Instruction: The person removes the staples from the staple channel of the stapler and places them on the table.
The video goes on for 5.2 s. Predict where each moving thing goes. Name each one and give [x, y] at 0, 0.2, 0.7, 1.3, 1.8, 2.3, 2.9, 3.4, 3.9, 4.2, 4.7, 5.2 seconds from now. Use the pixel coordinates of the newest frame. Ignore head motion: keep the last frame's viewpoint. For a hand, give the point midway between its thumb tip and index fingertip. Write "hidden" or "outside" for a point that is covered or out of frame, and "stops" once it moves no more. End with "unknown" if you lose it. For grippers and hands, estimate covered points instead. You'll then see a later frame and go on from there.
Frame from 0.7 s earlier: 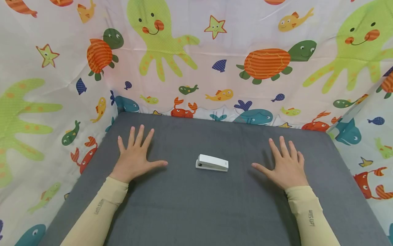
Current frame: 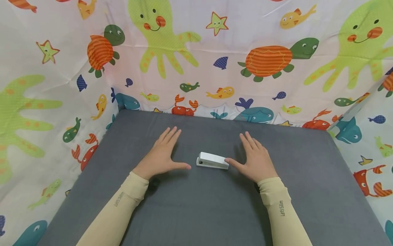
white stapler: [213, 161] [213, 161] [213, 161] [211, 158] [212, 158] [212, 159] [213, 158] [213, 158] [214, 159] [217, 161] [221, 162] [223, 163]
left hand: [187, 147] [194, 149] [202, 153] [206, 157] [206, 158] stops
right hand: [235, 146] [224, 148] [207, 151] [204, 156] [205, 156] [205, 156] [209, 154] [211, 154] [218, 153] [224, 152] [240, 153] [250, 159]

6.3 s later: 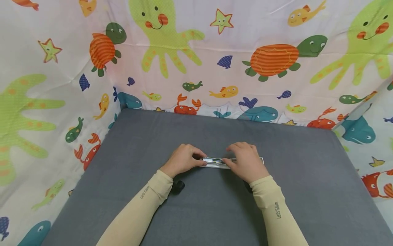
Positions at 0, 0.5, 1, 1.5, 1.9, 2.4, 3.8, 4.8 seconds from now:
silver strip of staples: [208, 160] [208, 160] [208, 160] [206, 159] [206, 159] [206, 159] [234, 155] [275, 169]
right hand: [226, 155] [214, 160] [213, 162] [213, 160] [212, 160] [212, 160] [241, 154] [282, 170]

